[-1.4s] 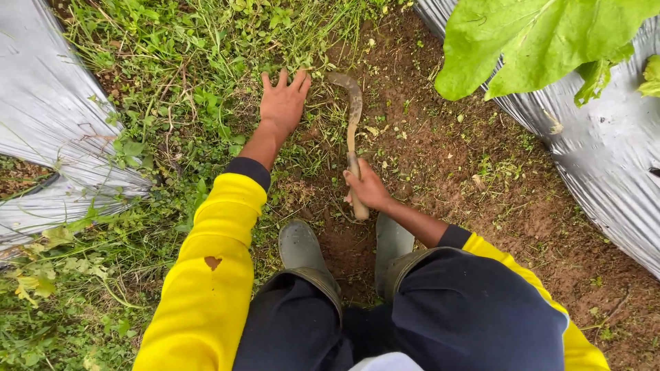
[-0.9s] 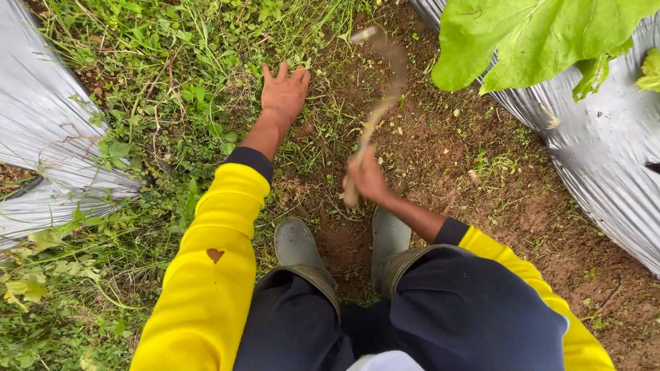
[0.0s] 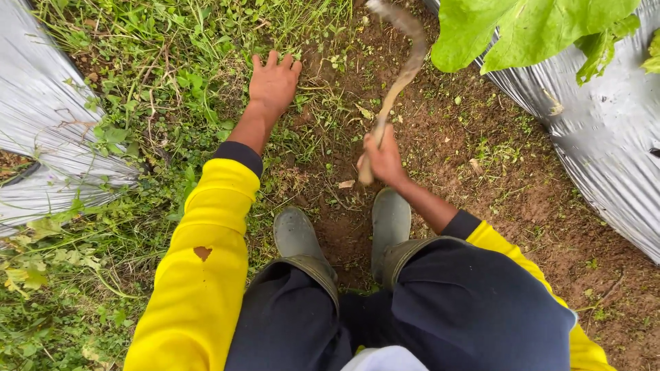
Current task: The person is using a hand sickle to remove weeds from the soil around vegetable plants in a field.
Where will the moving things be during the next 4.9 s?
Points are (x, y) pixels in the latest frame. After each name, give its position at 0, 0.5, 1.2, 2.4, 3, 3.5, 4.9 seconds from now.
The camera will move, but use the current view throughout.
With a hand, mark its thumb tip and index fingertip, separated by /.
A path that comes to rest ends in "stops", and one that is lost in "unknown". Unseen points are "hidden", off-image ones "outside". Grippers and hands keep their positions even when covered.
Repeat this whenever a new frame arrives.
curved sickle with wooden handle: (392, 96) (348, 127) (363, 98) (389, 73) (388, 69) (325, 140) (391, 78)
clump of cut weeds: hidden hidden hidden (248, 131) (230, 111) (242, 104) (230, 122)
left hand: (285, 84)/(296, 69) (268, 85)/(282, 72) (254, 103)/(263, 82) (227, 166)/(232, 169) (264, 163)/(251, 146) (244, 144)/(277, 112) (253, 159)/(263, 141)
right hand: (368, 136)/(372, 130) (347, 167)/(350, 162) (350, 144)/(354, 138) (352, 111)/(356, 103) (354, 119)/(357, 111) (331, 180)/(334, 174) (347, 124)/(352, 114)

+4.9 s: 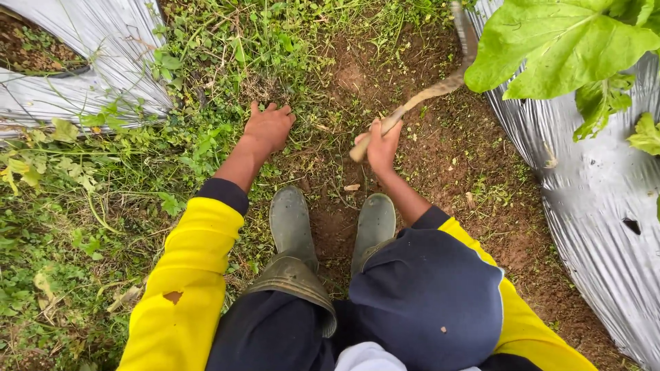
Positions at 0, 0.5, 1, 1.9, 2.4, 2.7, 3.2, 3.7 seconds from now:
curved sickle with wooden handle: (421, 97) (374, 111) (341, 138) (413, 97) (360, 114) (405, 104) (409, 85) (365, 125)
left hand: (276, 134)/(290, 122) (280, 145)/(286, 125) (281, 149)/(280, 134) stops
right hand: (372, 126)/(378, 119) (353, 150)/(356, 143) (333, 180)/(336, 172) (362, 133)/(370, 124) (352, 151)/(350, 148) (365, 129)/(360, 130) (371, 116)/(373, 110) (348, 157)/(347, 153)

